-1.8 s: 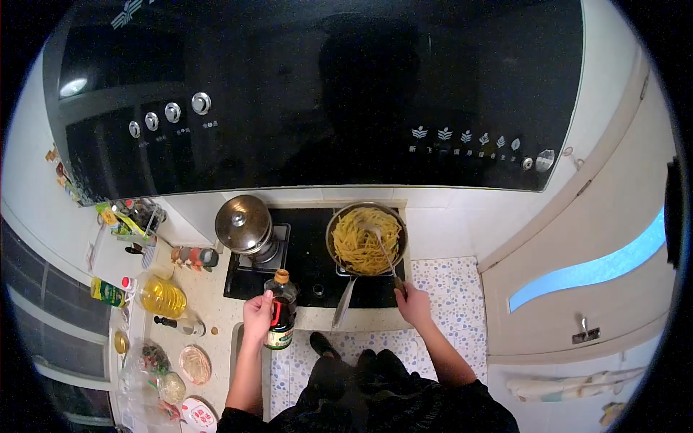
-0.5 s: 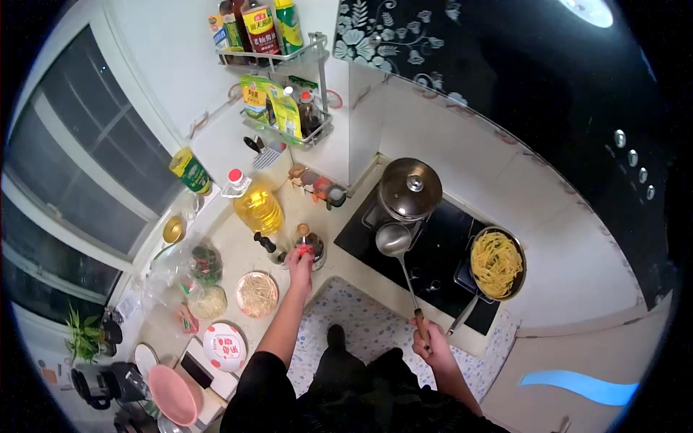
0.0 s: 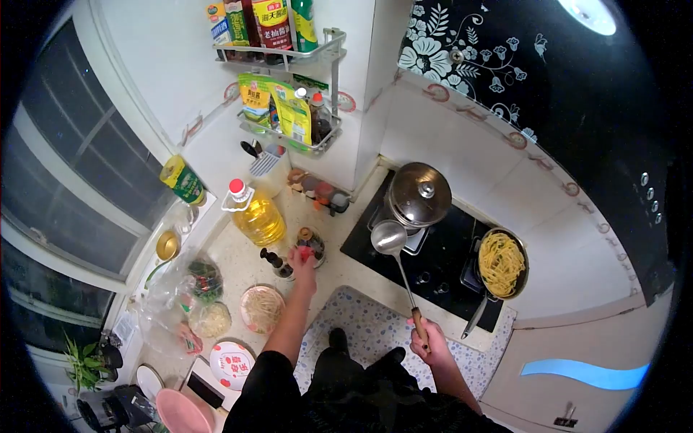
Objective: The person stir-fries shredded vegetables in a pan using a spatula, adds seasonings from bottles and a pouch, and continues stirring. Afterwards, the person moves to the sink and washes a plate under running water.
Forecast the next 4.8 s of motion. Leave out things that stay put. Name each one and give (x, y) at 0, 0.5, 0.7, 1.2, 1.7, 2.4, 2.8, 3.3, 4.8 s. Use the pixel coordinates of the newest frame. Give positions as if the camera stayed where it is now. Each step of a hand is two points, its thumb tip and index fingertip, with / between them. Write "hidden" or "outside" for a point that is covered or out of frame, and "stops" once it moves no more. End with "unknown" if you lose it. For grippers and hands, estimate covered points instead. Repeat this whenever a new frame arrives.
metal ladle with wooden handle: (404, 276) (402, 275) (425, 276) (524, 310) (531, 313) (509, 285) (526, 295) (514, 308) (529, 314)
frying pan with steel handle: (502, 263) (502, 263) (502, 263) (502, 263) (503, 264) (501, 264) (503, 264) (494, 274) (503, 282)
shredded potato strips: (501, 263) (501, 263) (501, 263) (501, 263) (504, 263) (496, 260) (496, 263) (488, 273) (512, 263)
left hand: (312, 257)/(305, 247) (323, 272)/(300, 257) (355, 297)/(334, 277) (471, 321)/(462, 309) (483, 318)/(476, 318) (482, 318)/(474, 321) (483, 318)/(475, 321) (467, 328)/(456, 329) (478, 345)/(467, 345)
right hand: (426, 318)/(410, 323) (423, 318)/(408, 322) (440, 321)/(426, 323) (525, 346)/(525, 343) (542, 334)/(541, 336) (511, 312)/(512, 310) (527, 318)/(526, 320) (517, 337)/(518, 333) (531, 349)/(532, 342)

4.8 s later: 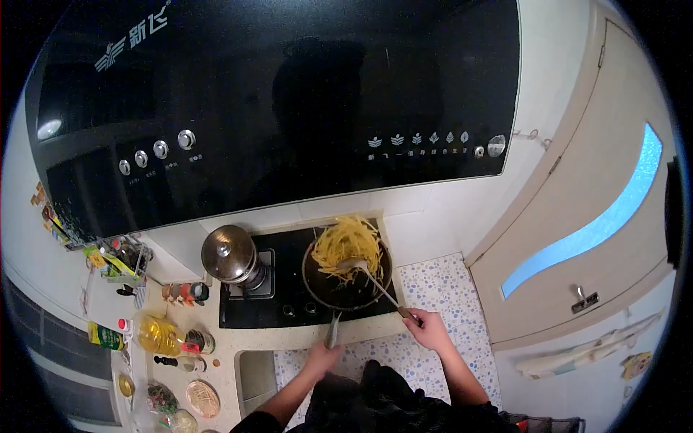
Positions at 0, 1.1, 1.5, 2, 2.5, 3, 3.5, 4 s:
metal ladle with wooden handle: (379, 287) (390, 289) (394, 285) (383, 264) (375, 269) stops
frying pan with steel handle: (346, 271) (346, 258) (349, 251) stops
shredded potato strips: (348, 247) (345, 263) (349, 255) stops
yellow-green seasoning pouch with spout: (115, 263) (115, 263) (115, 263) (115, 263) (115, 263) (115, 263) (111, 260) (142, 291)
left hand: (344, 346)/(338, 350) (343, 330)/(338, 337) (349, 320)/(343, 324) (352, 318)/(346, 324) (305, 346)/(306, 338) (195, 358)/(191, 345) (133, 324)/(134, 315) (132, 316)/(135, 306)
right hand: (405, 320)/(406, 310) (411, 317)/(413, 309) (413, 310)/(417, 303) (396, 291)/(401, 285) (384, 300)/(387, 285) (271, 301)/(273, 293) (99, 265)/(99, 245) (119, 279)/(124, 278)

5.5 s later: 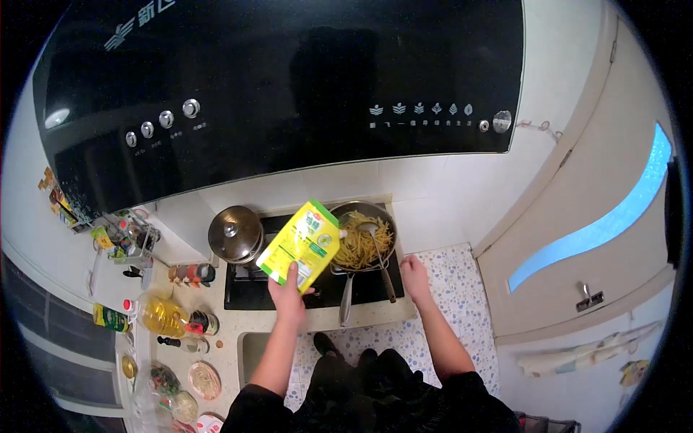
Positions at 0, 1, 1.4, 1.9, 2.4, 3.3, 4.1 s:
metal ladle with wooden handle: (380, 260) (394, 250) (393, 249) (396, 248) (397, 248) (382, 249) (373, 252)
yellow-green seasoning pouch with spout: (302, 247) (341, 197) (327, 206) (325, 227) (325, 213) (307, 228) (276, 261)
left hand: (293, 264)/(288, 261) (337, 207)/(323, 197) (323, 217)/(309, 207) (320, 238)/(308, 232) (324, 223)/(309, 216) (299, 235)/(301, 237) (264, 278)/(275, 275)
right hand: (404, 260)/(404, 264) (400, 286)/(408, 295) (399, 285)/(407, 295) (400, 283)/(407, 292) (401, 281)/(410, 291) (386, 282)/(396, 289) (372, 276)/(383, 272)

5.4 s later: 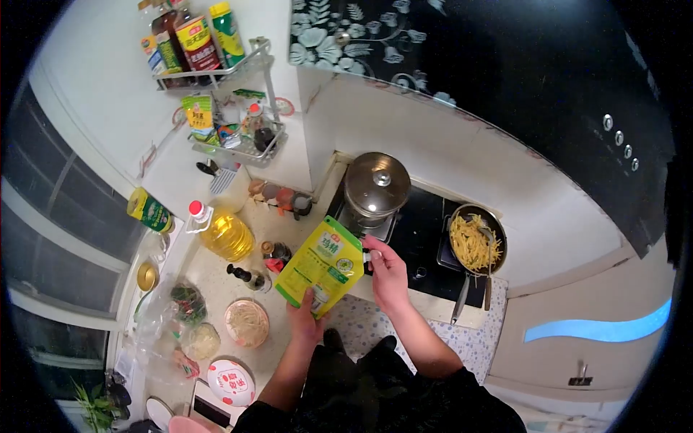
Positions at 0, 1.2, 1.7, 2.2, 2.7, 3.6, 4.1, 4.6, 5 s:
metal ladle with wooden handle: (489, 265) (489, 265) (489, 265) (489, 265) (490, 269) (504, 273) (485, 254) (498, 286) (503, 282)
frying pan with steel handle: (476, 239) (476, 239) (476, 239) (476, 239) (476, 239) (478, 239) (478, 239) (470, 252) (479, 248)
shredded potato strips: (473, 242) (473, 242) (473, 242) (473, 242) (473, 242) (487, 243) (475, 241) (473, 253) (486, 239)
yellow-green seasoning pouch with spout: (322, 267) (225, 324) (213, 323) (223, 278) stops
left hand: (308, 289)/(306, 284) (231, 345)/(221, 336) (206, 323)/(204, 321) (221, 284)/(216, 283) (261, 283)/(228, 275) (469, 294)/(465, 301) (474, 295)/(465, 304) (453, 313)/(446, 315) (467, 320)/(460, 317)
right hand: (371, 254)/(369, 237) (246, 307)/(247, 303) (220, 316)/(215, 303) (331, 318)/(339, 319) (483, 299)/(490, 298) (530, 299)/(530, 293) (502, 276)/(503, 272) (523, 314)/(524, 306) (533, 312)/(533, 303)

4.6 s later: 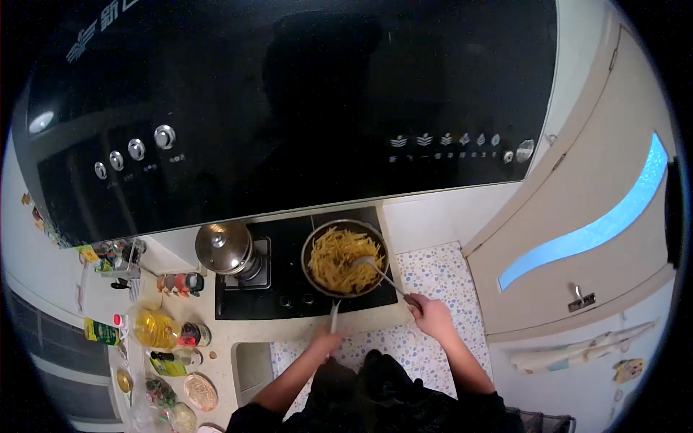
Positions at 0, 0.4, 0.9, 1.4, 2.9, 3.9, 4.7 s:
metal ladle with wooden handle: (388, 280) (388, 279) (396, 281) (401, 275) (410, 278) (406, 277) (386, 260)
frying pan with steel handle: (344, 259) (344, 256) (353, 257) (354, 241) (361, 265) (356, 254) (347, 246)
shredded potato strips: (343, 260) (343, 245) (353, 259) (354, 249) (355, 260) (352, 257) (346, 250)
left hand: (342, 329)/(338, 332) (346, 336)/(341, 334) (352, 331)/(350, 333) (361, 304)/(354, 311) (360, 333)/(355, 338) (360, 320)/(354, 324) (334, 305)/(340, 312)
right hand: (411, 306)/(413, 295) (414, 305)/(414, 293) (422, 308)/(422, 296) (423, 301)/(424, 289) (429, 304)/(431, 297) (426, 301)/(427, 292) (407, 288)/(409, 283)

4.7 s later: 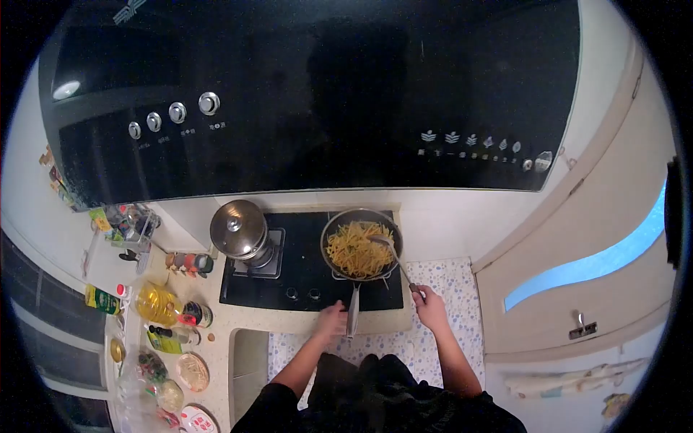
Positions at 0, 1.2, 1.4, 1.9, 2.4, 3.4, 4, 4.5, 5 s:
metal ladle with wooden handle: (398, 263) (381, 279) (384, 261) (388, 271) (382, 271) (387, 262) (393, 268) (377, 254) (379, 272)
left hand: (340, 302)/(346, 310) (355, 306)/(365, 316) (360, 309)/(368, 315) (363, 309)/(369, 315) (360, 307)/(366, 311) (357, 308)/(361, 313) (357, 307)/(362, 312) (358, 308)/(361, 312) (328, 338)/(332, 334)
right hand: (415, 293)/(418, 289) (401, 303)/(403, 297) (399, 286)/(403, 281) (406, 292)/(408, 285) (403, 288)/(405, 283) (409, 278)/(410, 273) (419, 290)/(419, 283) (393, 277)/(397, 273) (397, 305)/(398, 290)

